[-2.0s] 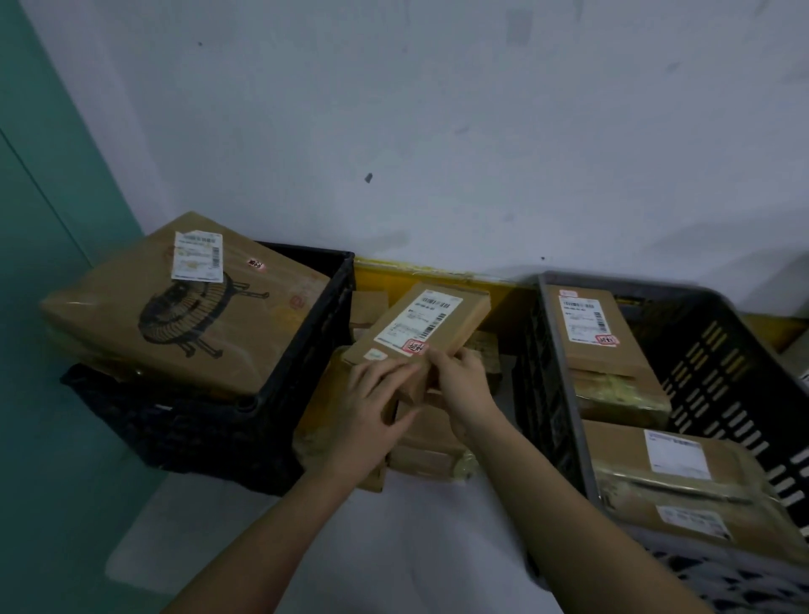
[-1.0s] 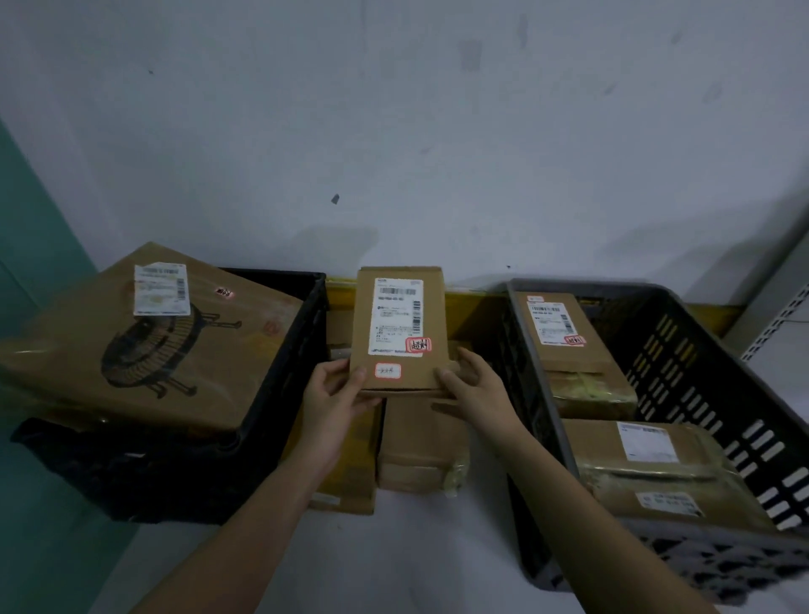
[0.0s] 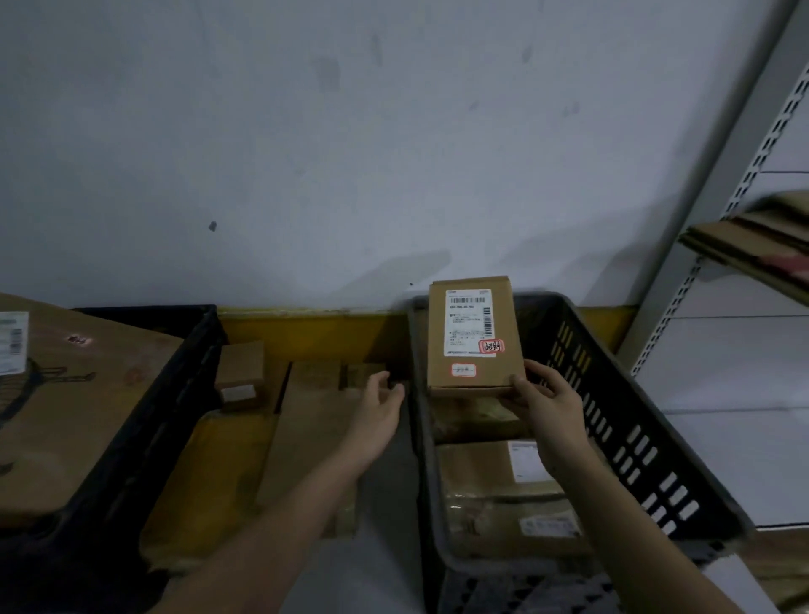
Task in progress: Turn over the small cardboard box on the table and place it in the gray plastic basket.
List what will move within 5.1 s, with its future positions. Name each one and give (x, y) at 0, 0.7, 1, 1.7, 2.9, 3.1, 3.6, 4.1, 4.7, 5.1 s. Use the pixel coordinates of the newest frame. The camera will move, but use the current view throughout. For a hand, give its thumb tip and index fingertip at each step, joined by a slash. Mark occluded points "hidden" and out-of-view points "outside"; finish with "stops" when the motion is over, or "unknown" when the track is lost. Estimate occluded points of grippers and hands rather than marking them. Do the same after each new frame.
taped brown box with torn blue-and-white label: (310, 446) (310, 446) (310, 446) (310, 446) (337, 424) (326, 380) (319, 322) (322, 324) (311, 306) (400, 313)
left hand: (400, 382)/(391, 367) (453, 396)/(437, 346) (447, 398)/(431, 352) (450, 376)/(423, 356) (296, 429)/(293, 418) (285, 383)/(270, 375) (329, 385)/(271, 330) (259, 341)/(251, 332) (277, 339)/(252, 318) (382, 349)/(347, 315)
right hand: (516, 376)/(522, 359) (504, 367)/(506, 344) (492, 370)/(496, 340) (518, 344)/(522, 330) (356, 426)/(377, 430) (362, 389)/(375, 385) (302, 357)/(336, 328) (371, 352)/(360, 347) (338, 351)/(372, 311) (378, 372)/(446, 309)

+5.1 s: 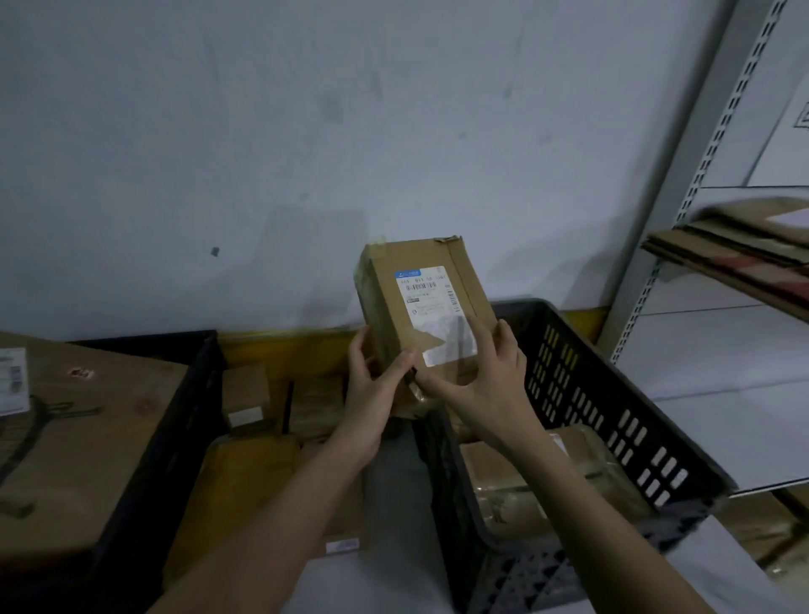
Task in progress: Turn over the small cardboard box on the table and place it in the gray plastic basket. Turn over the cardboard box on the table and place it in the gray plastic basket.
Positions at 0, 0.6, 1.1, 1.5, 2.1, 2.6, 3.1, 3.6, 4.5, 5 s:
taped brown box with torn blue-and-white label: (425, 317) (592, 340) (580, 326) (571, 341) (543, 383) (539, 380) (555, 389) stops
brown box with black print and white label: (341, 513) (341, 513) (341, 513) (341, 513) (341, 513) (341, 513) (341, 513) (341, 513) (373, 487) (351, 389)
left hand: (414, 350)/(373, 321) (563, 346)/(544, 341) (581, 353)/(555, 335) (582, 384)/(581, 357) (553, 401)/(551, 374) (550, 406)/(547, 385) (480, 370)/(483, 358) (375, 471)/(367, 469) (362, 524)/(356, 517) (320, 412)/(309, 405)
right hand: (415, 371)/(468, 310) (623, 355)/(639, 332) (620, 330)/(611, 308) (612, 345)/(601, 344) (547, 408)/(537, 402) (544, 393)/(537, 388) (536, 335)/(525, 336) (372, 443)/(366, 436) (395, 512)/(396, 493) (373, 411)/(386, 392)

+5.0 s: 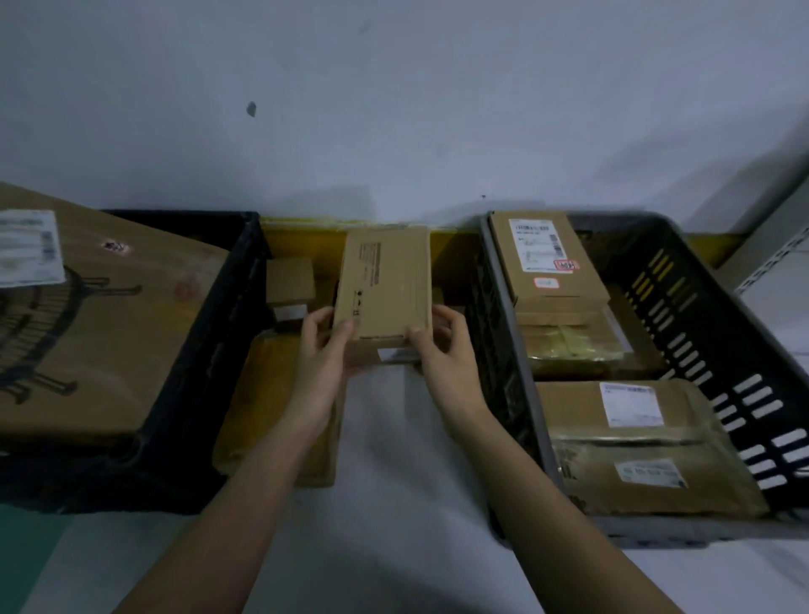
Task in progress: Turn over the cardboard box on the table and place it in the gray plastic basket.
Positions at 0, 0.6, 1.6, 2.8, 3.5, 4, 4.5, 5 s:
brown box with black print and white label: (386, 291) (414, 200) (448, 177) (646, 272) (606, 286) (624, 289) stops
yellow taped box: (268, 405) (268, 405) (268, 405) (268, 405) (268, 405) (268, 405) (268, 405) (304, 380)
left hand: (349, 318)/(335, 307) (411, 217)/(407, 213) (433, 231)/(384, 181) (621, 340)/(609, 310) (599, 337)/(620, 318) (603, 310)/(610, 289) (390, 327)/(375, 306) (287, 405)/(250, 375)
right hand: (412, 324)/(430, 302) (427, 279)/(448, 216) (505, 213)/(503, 201) (731, 282)/(735, 275) (617, 320)/(613, 289) (651, 263)/(640, 252) (504, 288)/(487, 275) (330, 406)/(349, 384)

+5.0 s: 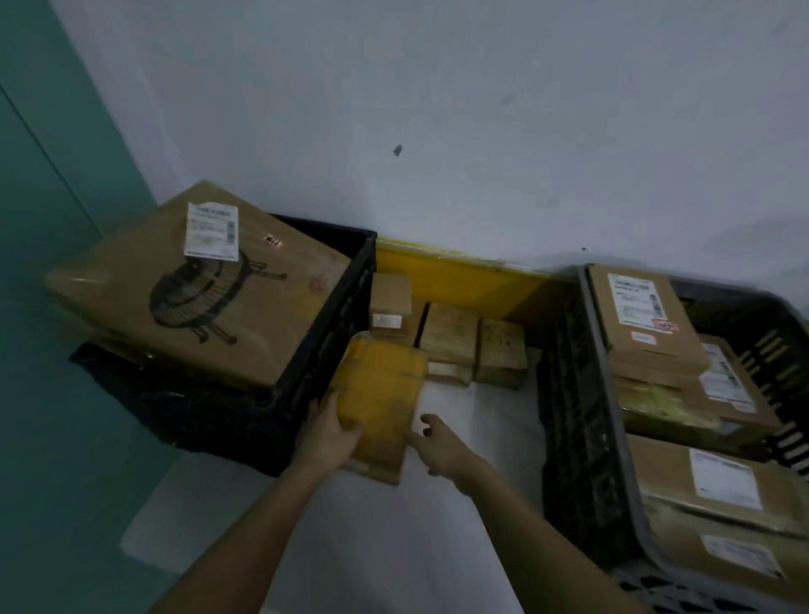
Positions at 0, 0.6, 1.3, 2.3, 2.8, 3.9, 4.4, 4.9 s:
yellow taped box: (377, 403) (407, 427) (408, 328) (482, 291) (534, 246) (771, 342) (725, 347) (743, 345)
left hand: (363, 417)/(338, 385) (365, 423)/(363, 409) (366, 340)/(369, 324) (399, 291)/(411, 264) (487, 301)/(466, 247) (650, 415)/(643, 368) (650, 408)/(645, 364) (646, 409)/(643, 363)
right hand: (401, 425)/(418, 413) (437, 456)/(437, 447) (480, 347)/(498, 327) (579, 269)/(550, 262) (598, 288)/(616, 265) outside outside (739, 372)/(770, 322)

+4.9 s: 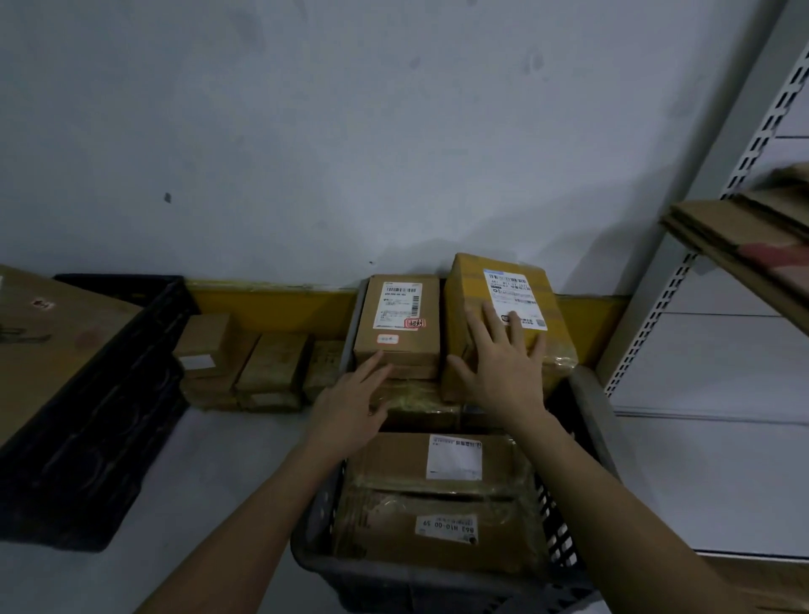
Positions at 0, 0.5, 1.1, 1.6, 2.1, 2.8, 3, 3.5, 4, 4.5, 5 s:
tape-wrapped box with large pale label: (273, 370) (273, 370) (273, 370) (256, 355) (262, 371) (208, 376) (185, 376) (217, 389) (231, 407) (349, 418) (373, 462)
left hand: (391, 399)/(391, 357) (394, 400)/(393, 361) (265, 395)/(259, 372) (239, 381)/(234, 365) (243, 384)/(242, 376) (190, 380)/(171, 372) (175, 394)/(158, 365) (146, 407)/(183, 392) (176, 436)/(180, 389) (316, 455)/(298, 403) (346, 489)/(331, 426)
right hand: (448, 352)/(470, 303) (449, 351)/(472, 307) (317, 312)/(317, 306) (268, 370)/(273, 367) (271, 380)/(281, 378) (224, 379)/(247, 367) (162, 385)/(206, 360) (285, 412)/(261, 403) (284, 429)/(307, 402) (382, 438)/(414, 411) (399, 478)/(426, 452)

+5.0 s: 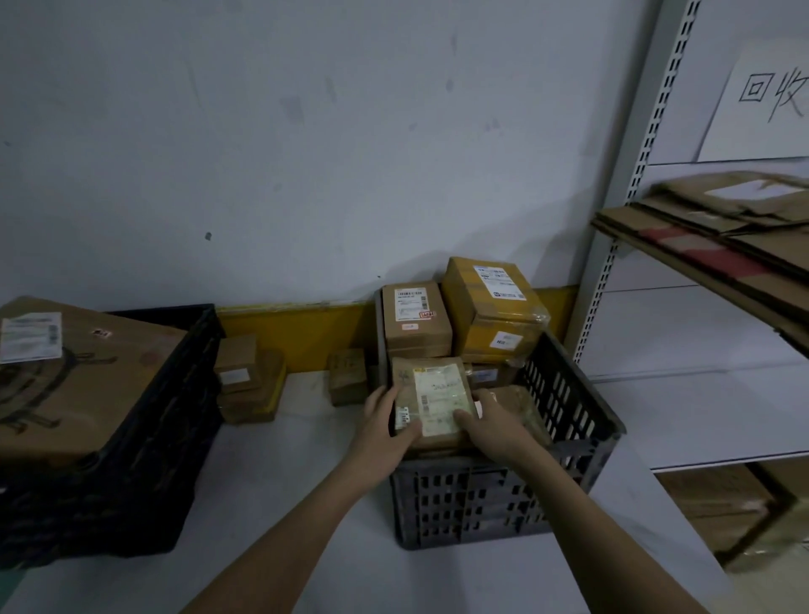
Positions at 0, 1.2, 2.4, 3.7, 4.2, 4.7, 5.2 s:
small tape-wrapped box with red sticker: (348, 376) (352, 365) (308, 362) (413, 321) (518, 371) (507, 404) (549, 415)
left hand: (419, 417)/(396, 382) (303, 375)/(296, 379) (264, 343)/(272, 354) (380, 292)/(381, 301) (458, 405)/(457, 379) (461, 410)/(459, 380) (398, 375)/(392, 351)
right hand: (455, 406)/(466, 394) (324, 363)/(341, 353) (320, 340)/(304, 353) (433, 362)/(438, 276) (509, 376)/(542, 346) (486, 418)/(515, 399) (446, 354)/(447, 353)

